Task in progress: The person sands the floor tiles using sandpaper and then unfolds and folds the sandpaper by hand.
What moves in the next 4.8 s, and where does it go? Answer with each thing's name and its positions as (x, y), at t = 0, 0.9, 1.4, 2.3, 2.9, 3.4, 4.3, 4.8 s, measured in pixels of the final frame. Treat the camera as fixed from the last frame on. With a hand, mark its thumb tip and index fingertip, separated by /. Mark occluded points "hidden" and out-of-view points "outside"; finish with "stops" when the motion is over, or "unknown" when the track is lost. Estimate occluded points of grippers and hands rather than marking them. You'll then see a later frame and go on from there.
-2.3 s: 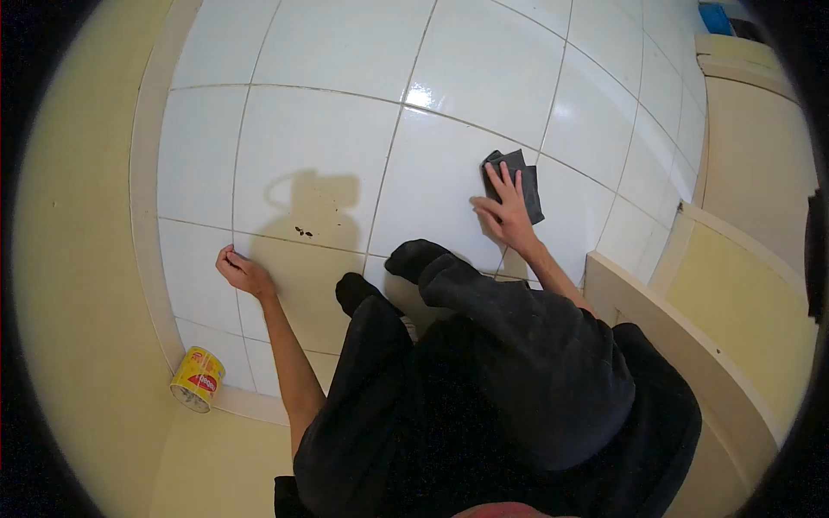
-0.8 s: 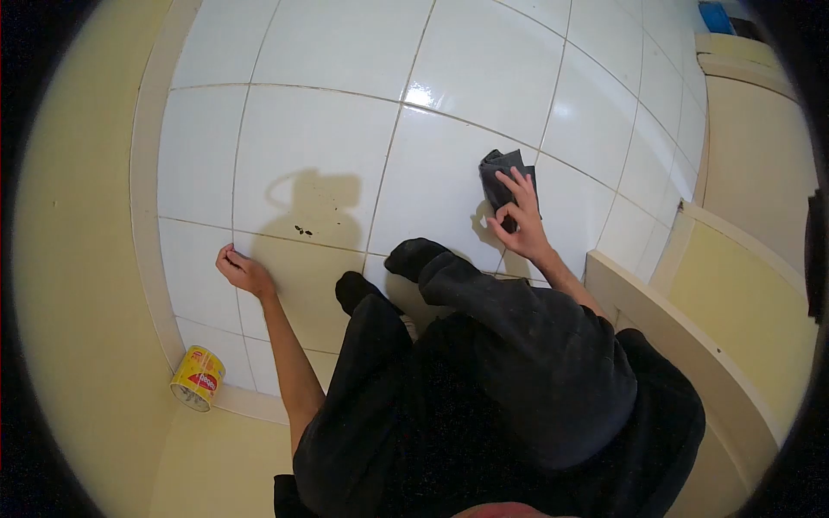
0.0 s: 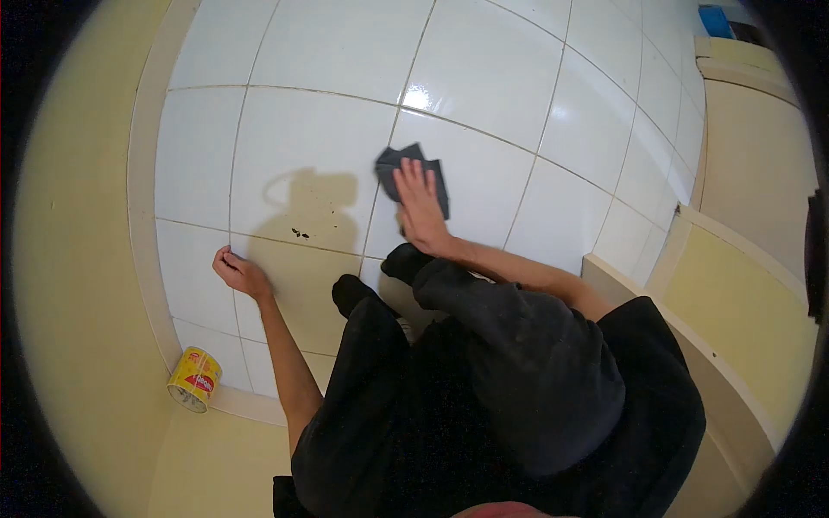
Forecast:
folded dark sandpaper: (413, 180) (535, 154) (422, 113) (245, 92) (204, 123) (184, 184) (256, 294) (265, 229)
left hand: (225, 254)/(227, 248) (225, 254)/(227, 248) (225, 253)/(227, 247) (281, 353)/(274, 346) (286, 353)/(277, 345) (291, 351)/(284, 348) stops
right hand: (403, 208)/(398, 170) (541, 158)/(547, 129) (413, 127)/(404, 93) (229, 103)/(218, 82) (184, 135)/(176, 114) (176, 201)/(160, 190) (270, 298)/(260, 317) (257, 225)/(241, 213)

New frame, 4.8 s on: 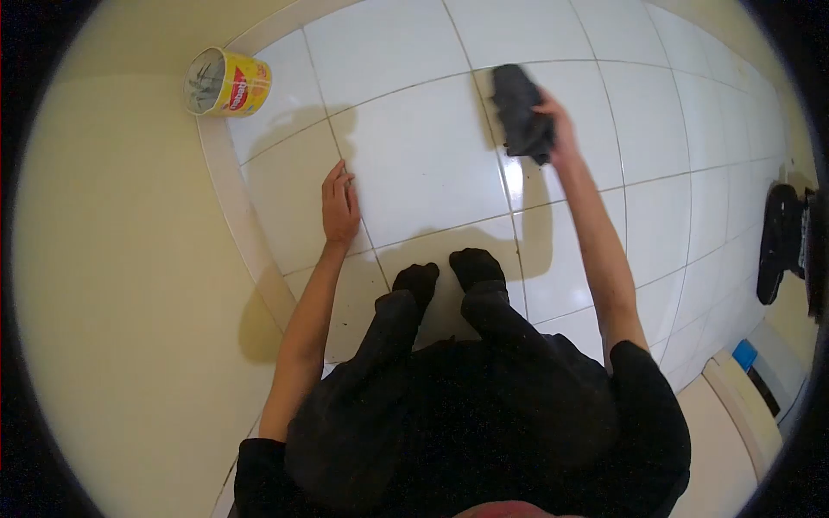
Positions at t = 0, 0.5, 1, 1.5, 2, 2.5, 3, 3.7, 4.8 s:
folded dark sandpaper: (522, 114) (629, 146) (565, 43) (422, 22) (403, 66) (414, 103) (409, 115) (380, 205) (365, 309)
left hand: (349, 187)/(351, 177) (349, 189)/(350, 177) (349, 188)/(351, 175) (350, 187)/(351, 174) (350, 187)/(351, 174) (347, 188)/(349, 176) (348, 187)/(347, 174) (308, 163)/(307, 149) (307, 162)/(306, 149)
right hand: (538, 107)/(519, 84) (629, 136)/(642, 124) (553, 34)/(565, 21) (405, 35)/(395, 12) (392, 85)/(368, 73) (410, 123)/(382, 112) (424, 123)/(395, 109) (393, 233)/(365, 238) (385, 329)/(383, 326)

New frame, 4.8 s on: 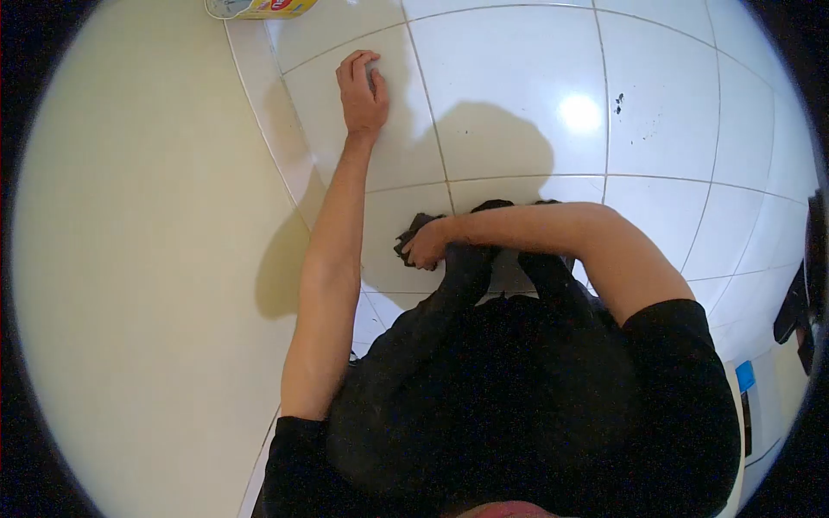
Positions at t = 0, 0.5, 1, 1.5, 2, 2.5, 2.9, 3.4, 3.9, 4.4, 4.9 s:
folded dark sandpaper: (420, 241) (399, 243) (373, 159) (433, 68) (509, 77) (397, 145) (331, 126) (350, 64) (502, 24) (534, 41) (378, 56)
left hand: (375, 73)/(376, 57) (374, 72)/(375, 56) (366, 55)/(368, 50) (308, 88)/(308, 78) (330, 109)/(317, 95) (326, 162)/(341, 168) (328, 160)/(341, 162) (335, 151)/(345, 158) stops
right hand: (439, 266)/(437, 261) (402, 267)/(391, 264) (354, 187)/(336, 176) (415, 92)/(397, 67) (504, 98)/(474, 80) (404, 177)/(379, 176) (333, 152)/(313, 150) (334, 87)/(319, 66) (487, 35)/outside (533, 62)/(516, 21) (379, 85)/(350, 80)

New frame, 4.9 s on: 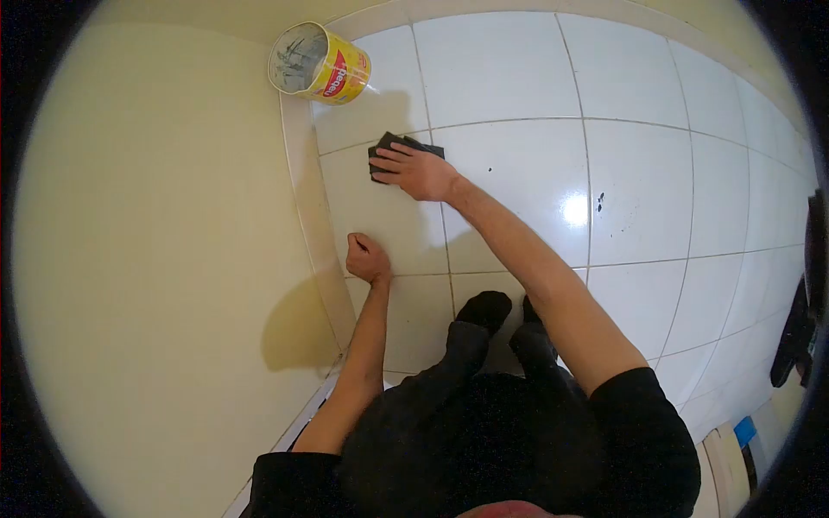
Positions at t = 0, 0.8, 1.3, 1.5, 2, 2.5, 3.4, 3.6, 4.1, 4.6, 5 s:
folded dark sandpaper: (403, 157) (438, 67) (555, 69) (590, 92) (612, 114) (456, 214) (544, 153) (582, 157) (618, 161) (495, 223) (494, 159)
right hand: (401, 183)/(377, 175) (420, 76)/(412, 55) (536, 67)/(542, 42) (567, 87)/(583, 62) (621, 119)/(618, 91) (442, 237)/(423, 215) (527, 160)/(532, 130) (562, 163)/(573, 132) (618, 185)/(624, 149) (478, 248)/(461, 223) (477, 178)/(465, 152)

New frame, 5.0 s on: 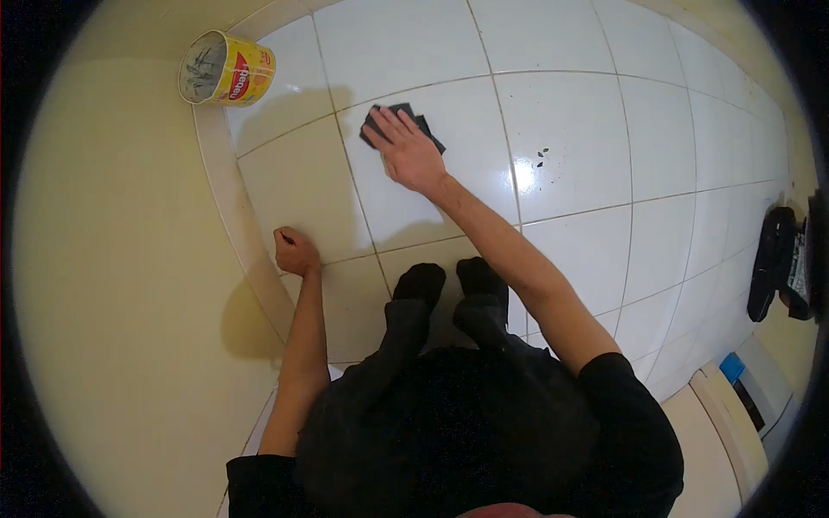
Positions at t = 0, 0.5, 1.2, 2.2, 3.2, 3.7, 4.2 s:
folded dark sandpaper: (400, 129) (490, 92) (513, 136) (493, 133) (485, 194) (554, 145) (577, 133)
right hand: (386, 152)/(369, 127) (471, 100)/(474, 68) (529, 139)/(520, 96) (481, 148)/(470, 122) (473, 219)/(456, 199) (544, 166)/(530, 139) (581, 152)/(577, 122)

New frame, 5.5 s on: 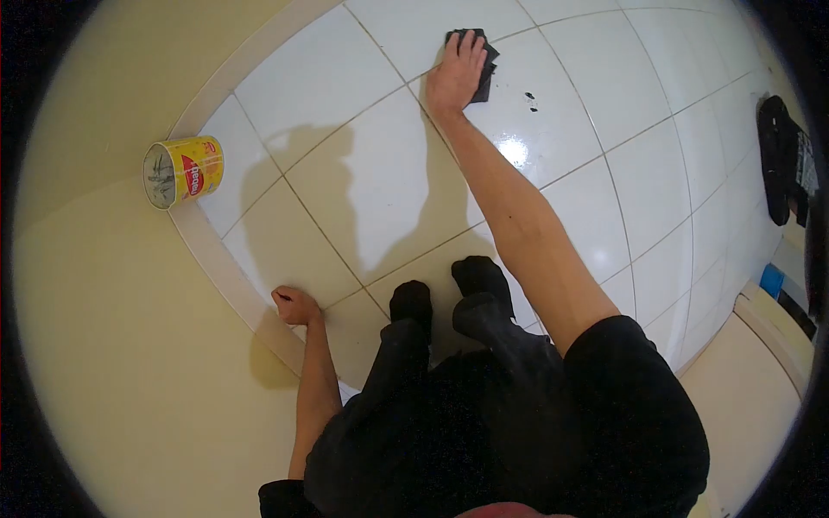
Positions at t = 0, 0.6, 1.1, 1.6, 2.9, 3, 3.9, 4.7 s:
folded dark sandpaper: (471, 62) (527, 96) (430, 132) (472, 66) (619, 145) (624, 133) (544, 33) (516, 114)
right hand: (444, 62)/(456, 35) (509, 116)/(517, 81) (417, 157)/(398, 135) (452, 70)/(453, 42) (626, 155)/(640, 137) (629, 140)/(644, 126) (551, 46)/(542, 16) (537, 139)/(515, 106)

